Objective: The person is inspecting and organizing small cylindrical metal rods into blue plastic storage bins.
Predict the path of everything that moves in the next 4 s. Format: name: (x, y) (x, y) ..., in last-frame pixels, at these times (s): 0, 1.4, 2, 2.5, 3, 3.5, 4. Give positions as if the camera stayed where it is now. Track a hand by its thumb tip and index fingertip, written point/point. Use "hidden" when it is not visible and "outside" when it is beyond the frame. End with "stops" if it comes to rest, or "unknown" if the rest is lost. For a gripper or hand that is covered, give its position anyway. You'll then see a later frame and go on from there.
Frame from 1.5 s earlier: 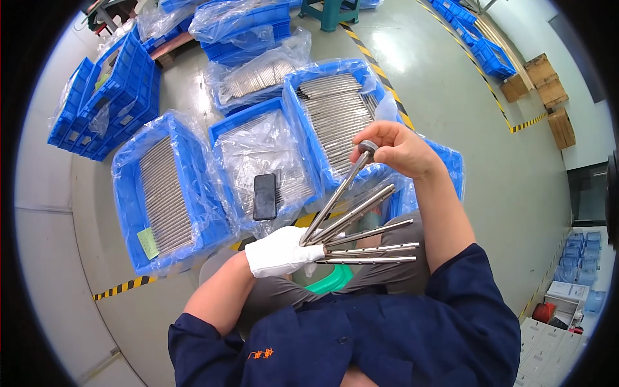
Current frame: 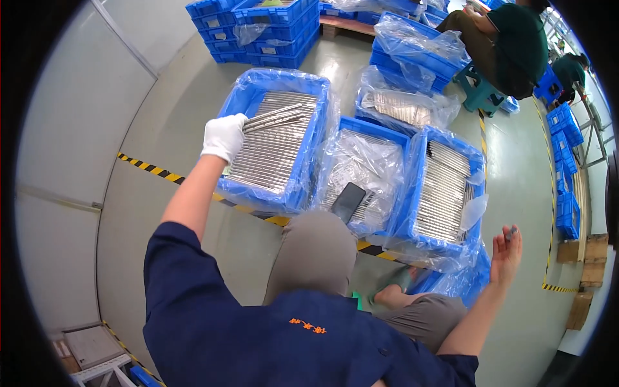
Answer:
small metal ring gauge: (510, 233) (477, 240) (462, 235) (438, 255) (479, 286) (483, 289) (484, 290)
left hand: (242, 124)/(244, 124) (302, 127)/(304, 122) (254, 111)/(247, 110) (385, 101)/(390, 86) (448, 169)/(452, 157) (451, 173)/(455, 160) (450, 173)/(448, 170)
right hand: (515, 234)/(513, 226) (482, 238)/(481, 233) (461, 236)/(462, 230) (431, 262)/(439, 248) (471, 290)/(479, 279) (478, 294)/(482, 282) (479, 295)/(483, 282)

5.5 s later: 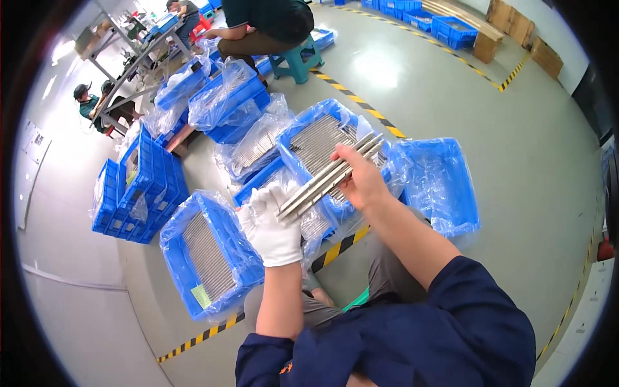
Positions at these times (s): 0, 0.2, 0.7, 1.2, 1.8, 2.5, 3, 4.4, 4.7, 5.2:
bunch of metal rods: (329, 179) (313, 198) (294, 198) (302, 198) (281, 202) (311, 215) (314, 187) (282, 202) (275, 200) (275, 209)
left hand: (244, 208)/(257, 199) (274, 223)/(292, 220) (305, 220)/(314, 235) (309, 225)/(328, 224) (293, 213)/(310, 215) (322, 231)/(327, 232) (286, 212)/(304, 212) (292, 222)/(300, 223) (290, 214)/(298, 211) (290, 217)/(298, 216)
right hand: (342, 146)/(337, 154) (293, 195)/(296, 199) (286, 197)/(281, 198) (327, 131)/(300, 147) (308, 176)/(304, 176) (298, 196)/(295, 199) (293, 195)/(295, 198) (304, 177)/(299, 183) (327, 162)/(319, 163) (308, 234)/(289, 233)

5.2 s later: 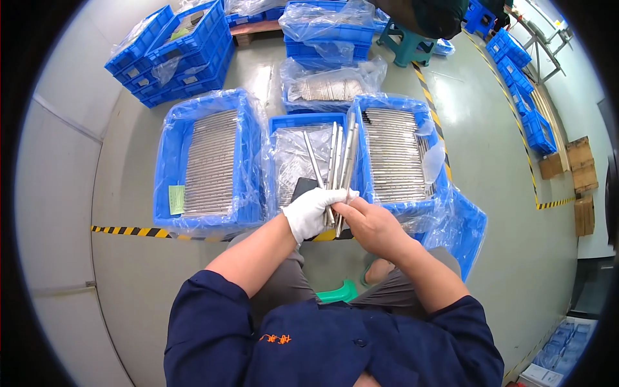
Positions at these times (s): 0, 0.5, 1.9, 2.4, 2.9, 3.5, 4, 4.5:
small metal ring gauge: hidden hidden hidden (431, 164) (450, 170) (421, 189) (430, 179) (434, 173)
bunch of metal rods: (337, 172) (377, 202) (357, 163) (357, 171) (355, 178) (369, 199) (371, 201) (373, 203)
left hand: (346, 190)/(353, 195) (366, 224)/(373, 226) (355, 196)/(358, 199) (354, 204)/(354, 203) (345, 200)/(349, 204) (355, 223)/(356, 227) (357, 224)/(355, 227) (360, 227)/(359, 230)
right hand: (353, 220)/(338, 207) (377, 179)/(366, 181) (372, 207)/(362, 196) (426, 166)/(422, 147) (442, 182)/(438, 159) (420, 200)/(417, 177) (429, 192)/(425, 169) (431, 182)/(429, 168)

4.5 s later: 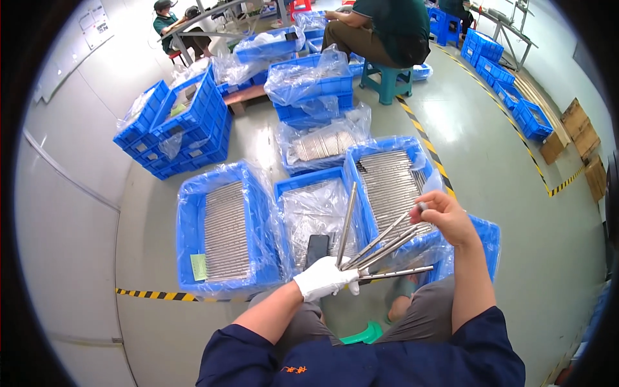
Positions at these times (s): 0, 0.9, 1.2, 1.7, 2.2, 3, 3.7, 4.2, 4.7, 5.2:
small metal ring gauge: (422, 207) (418, 205) (403, 217) (408, 233) hidden hidden hidden (407, 194) (404, 198) (398, 213)
bunch of metal rods: (372, 248) (380, 258) (389, 283) (390, 287) (360, 249) (385, 231) (348, 221) (348, 225) (353, 224) (347, 231)
left hand: (363, 272)/(364, 274) (363, 281)/(366, 285) (367, 300)/(364, 305) (370, 305)/(365, 311) (366, 277)/(365, 282) (336, 225)/(358, 229) (351, 244)/(358, 246) (351, 250)/(353, 259) (355, 253)/(354, 259) (348, 263)/(346, 268)
right hand: (420, 217)/(416, 204) (416, 212)/(411, 202) (406, 220)/(395, 210) (410, 245)/(402, 228) (424, 200)/(422, 191) (365, 229)/(370, 231) (376, 226)/(369, 218) (404, 198)/(394, 186) (402, 200)/(396, 187) (401, 220)/(391, 200)

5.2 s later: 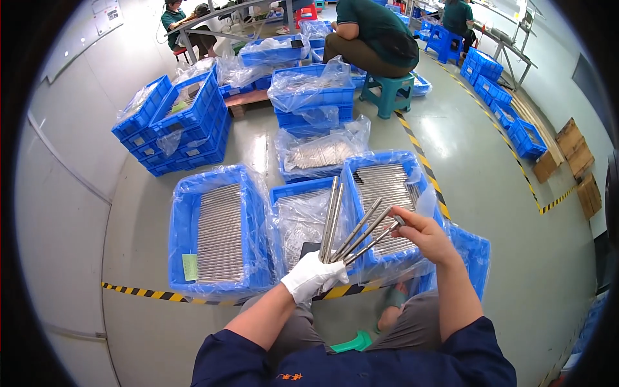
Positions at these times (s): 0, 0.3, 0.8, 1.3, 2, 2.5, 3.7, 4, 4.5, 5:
small metal ring gauge: (399, 222) (411, 206) (401, 233) (404, 224) (404, 230) (409, 227) (418, 233) (422, 225) (448, 201) (427, 220)
bunch of metal rods: (348, 237) (345, 235) (352, 247) (360, 252) (362, 258) (383, 284) (387, 285) (388, 283) (236, 220) (221, 205)
left hand: (348, 268)/(346, 273) (342, 258)/(340, 270) (344, 267)/(341, 278) (350, 273)/(347, 281) (350, 278)/(346, 284) (366, 292)/(361, 307) (377, 296)/(360, 313) (379, 297)/(378, 306) (262, 249)/(264, 250) (202, 211)/(207, 209)
right hand: (401, 229)/(392, 210) (415, 213)/(406, 197) (401, 243)/(395, 224) (406, 231)/(397, 219) (404, 240)/(399, 223) (412, 230)/(400, 221) (417, 244)/(413, 227) (430, 227)/(422, 213) (454, 200)/(445, 193) (431, 215)/(426, 210)

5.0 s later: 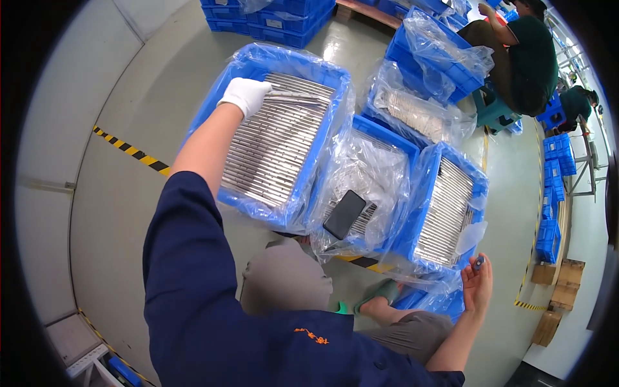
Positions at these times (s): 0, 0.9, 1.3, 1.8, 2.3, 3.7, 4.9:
small metal ring gauge: (479, 262) (471, 262) (468, 266) (468, 323) (496, 369) (489, 334) (488, 332)
bunch of metal rods: (285, 97) (295, 92) (306, 86) hidden hidden hidden hidden
left hand: (258, 93)/(264, 92) (302, 97)/(310, 95) (325, 95)/(327, 95) (336, 87)/(340, 80) (456, 217)/(461, 214) (459, 217)/(465, 224) (458, 229)/(457, 227)
right hand: (485, 263)/(482, 253) (476, 260)/(472, 252) (472, 264)/(469, 255) (456, 331)/(474, 312) (496, 377)/(509, 385) (484, 343)/(495, 326) (482, 338)/(492, 320)

